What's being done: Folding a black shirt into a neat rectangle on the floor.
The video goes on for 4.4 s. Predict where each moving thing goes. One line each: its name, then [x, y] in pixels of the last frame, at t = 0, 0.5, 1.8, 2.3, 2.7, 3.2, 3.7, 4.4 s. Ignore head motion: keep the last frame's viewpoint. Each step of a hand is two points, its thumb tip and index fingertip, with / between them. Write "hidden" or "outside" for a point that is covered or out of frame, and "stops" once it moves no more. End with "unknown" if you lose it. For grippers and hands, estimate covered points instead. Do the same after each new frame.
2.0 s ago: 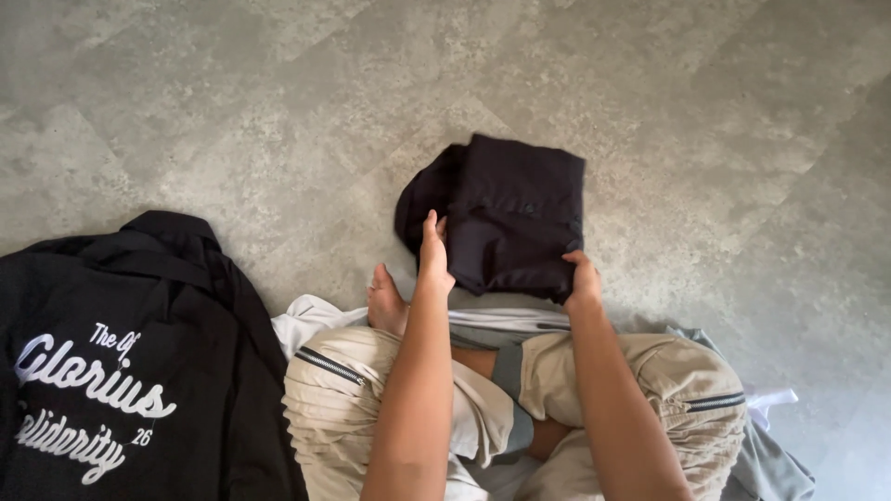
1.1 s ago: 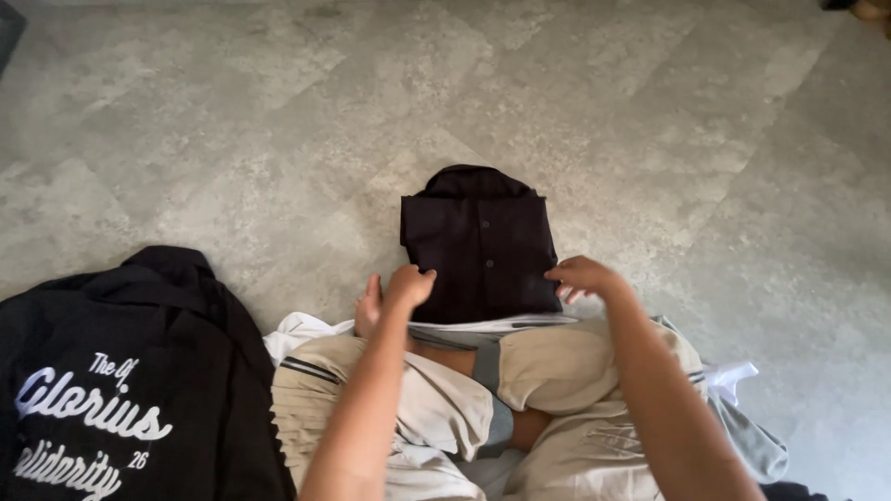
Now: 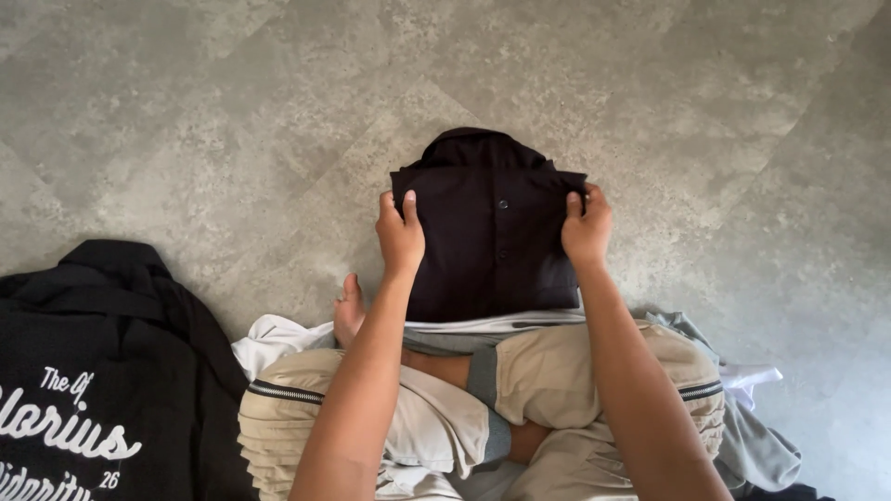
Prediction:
black button-up shirt with chest patches: [489, 228] [491, 225] [479, 238] [480, 237] [485, 235] [480, 233] [482, 236] [447, 233]
left hand: [409, 191]/[401, 193] [406, 184]/[413, 194] [412, 229]/[390, 227] [399, 216]/[394, 221] [407, 217]/[381, 207] [464, 241]/[447, 206] [464, 244]/[447, 210] [466, 235]/[454, 226]
right hand: [581, 192]/[578, 185] [585, 183]/[571, 184] [561, 231]/[574, 222] [550, 214]/[549, 207] [558, 207]/[575, 186] [504, 232]/[521, 201] [537, 232]/[578, 207] [458, 290]/[456, 264]

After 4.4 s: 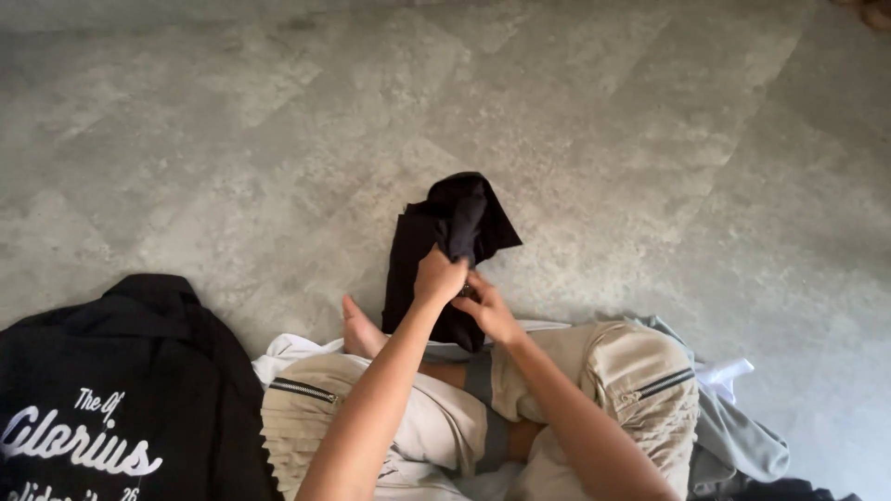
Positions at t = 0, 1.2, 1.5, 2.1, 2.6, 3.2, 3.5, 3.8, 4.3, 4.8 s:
black button-up shirt with chest patches: [443, 253] [470, 265] [468, 262] [472, 267] [474, 263] [472, 267] [474, 262] [474, 268] stops
left hand: [459, 255]/[449, 251] [414, 276]/[396, 263] [413, 275]/[393, 262] [413, 258]/[395, 257] [413, 254]/[398, 256] [416, 268]/[394, 275] [419, 259]/[402, 272] [419, 276]/[395, 280] [425, 269]/[397, 274] [424, 270]/[406, 279]
right hand: [454, 299]/[451, 278] [519, 272]/[542, 268] [518, 272]/[540, 268] [527, 259]/[541, 254] [529, 255]/[538, 254] [525, 266]/[542, 260] [536, 259]/[542, 258] [532, 272]/[546, 272] stops

